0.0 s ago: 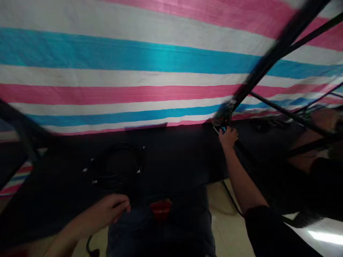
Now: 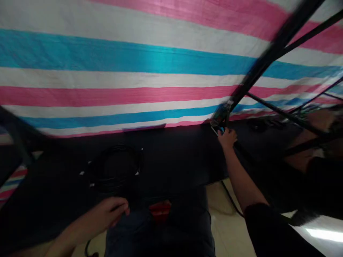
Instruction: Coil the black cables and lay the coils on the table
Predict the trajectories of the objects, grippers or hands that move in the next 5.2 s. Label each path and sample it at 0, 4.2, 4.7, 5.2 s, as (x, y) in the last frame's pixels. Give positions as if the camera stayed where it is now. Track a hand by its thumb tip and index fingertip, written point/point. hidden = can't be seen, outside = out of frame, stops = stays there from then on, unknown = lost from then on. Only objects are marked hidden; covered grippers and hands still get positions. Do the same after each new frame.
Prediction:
black cable: (91, 246) (155, 158) (143, 129) (135, 164)
left hand: (132, 205)/(128, 217) (43, 171)/(40, 195) (112, 183)/(125, 202) (103, 186)/(129, 194)
right hand: (218, 131)/(224, 129) (193, 189)/(203, 199) (154, 179)/(151, 194) (141, 187)/(142, 198)

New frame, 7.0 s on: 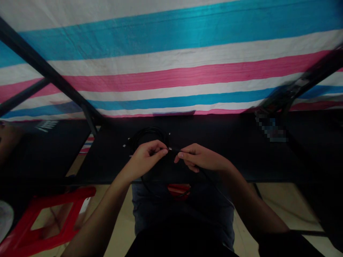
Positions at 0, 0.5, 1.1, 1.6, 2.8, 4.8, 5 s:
black cable: (173, 164) (177, 172) (169, 140) (174, 153) (171, 134) (133, 205) (165, 164)
left hand: (168, 151)/(167, 150) (165, 153)/(167, 151) (155, 142)/(149, 150) (170, 149)/(164, 160) (124, 148)/(135, 168) (127, 180)/(125, 169) (163, 168)/(161, 170)
right hand: (177, 154)/(177, 164) (179, 154)/(183, 164) (187, 148)/(184, 155) (180, 157)/(181, 159) (193, 154)/(178, 155) (179, 182)/(174, 186) (201, 160)/(197, 149)

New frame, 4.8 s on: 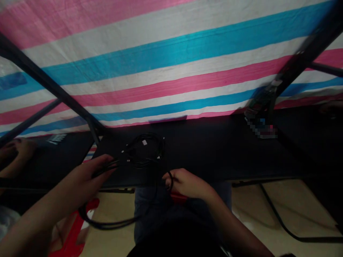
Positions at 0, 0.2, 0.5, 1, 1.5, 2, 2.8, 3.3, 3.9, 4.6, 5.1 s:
black cable: (123, 196) (152, 162) (171, 160) (192, 153) (196, 150) (195, 152) (195, 152) (196, 151) (196, 149) (198, 150) (200, 152)
left hand: (117, 173)/(117, 165) (149, 164)/(149, 167) (177, 146)/(176, 148) (182, 138)/(182, 138) (180, 137)/(181, 134) (180, 141)/(182, 136) (176, 141)/(179, 138) (180, 143)/(182, 142) (181, 143)/(183, 141) (184, 142)/(186, 136) (182, 145)/(182, 142)
right hand: (167, 179)/(164, 183) (183, 156)/(180, 148) (185, 152)/(184, 153) (205, 139)/(208, 144) (210, 135)/(210, 136) (212, 139)/(211, 138) (215, 142)/(215, 140) (216, 144)/(216, 144) (216, 144)/(216, 143) (214, 145)/(215, 140) (214, 148)/(219, 140)

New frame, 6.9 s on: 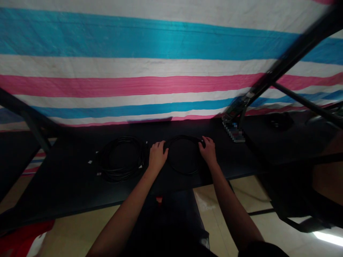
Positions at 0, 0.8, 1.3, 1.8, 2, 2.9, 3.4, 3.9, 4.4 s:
black cable: (120, 158) (120, 158) (120, 158) (120, 158) (120, 158) (119, 156) (111, 161) (125, 185) (135, 204)
left hand: (167, 149)/(166, 143) (173, 154)/(172, 149) (174, 158)/(175, 152) (165, 165)/(167, 159) (134, 160)/(136, 157) (127, 140)/(130, 139) (117, 154)/(122, 151) (110, 145)/(126, 164) (145, 192)/(141, 201)
right hand: (200, 143)/(201, 138) (201, 143)/(201, 140) (202, 143)/(202, 140) (210, 146)/(208, 144) (211, 157)/(210, 154) (186, 169)/(186, 166) (132, 155)/(134, 137) (161, 142)/(155, 162) (161, 180)/(169, 183)

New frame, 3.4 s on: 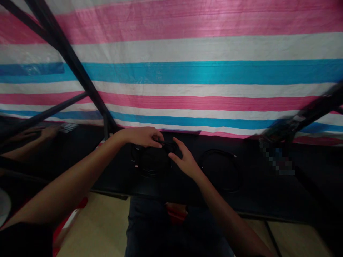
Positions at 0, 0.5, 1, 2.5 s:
black cable: (153, 153) (164, 173) (166, 194) (197, 191)
left hand: (161, 148)/(162, 147) (165, 137)/(167, 156) (179, 183)/(173, 192) (195, 175)/(198, 176)
right hand: (169, 153)/(171, 139) (197, 144)/(187, 162) (191, 180)/(198, 186) (210, 183)/(206, 172)

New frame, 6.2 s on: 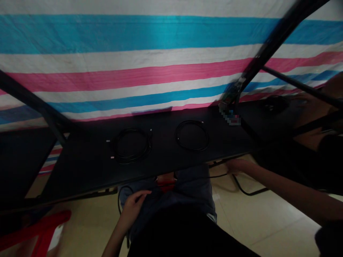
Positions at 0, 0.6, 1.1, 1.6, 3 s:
black cable: (166, 186) (157, 184) (151, 194) (159, 194) (169, 180)
left hand: (148, 193)/(152, 194) (136, 191)/(136, 197) (136, 193)/(137, 203) (141, 194)/(140, 204) (171, 188)/(170, 200)

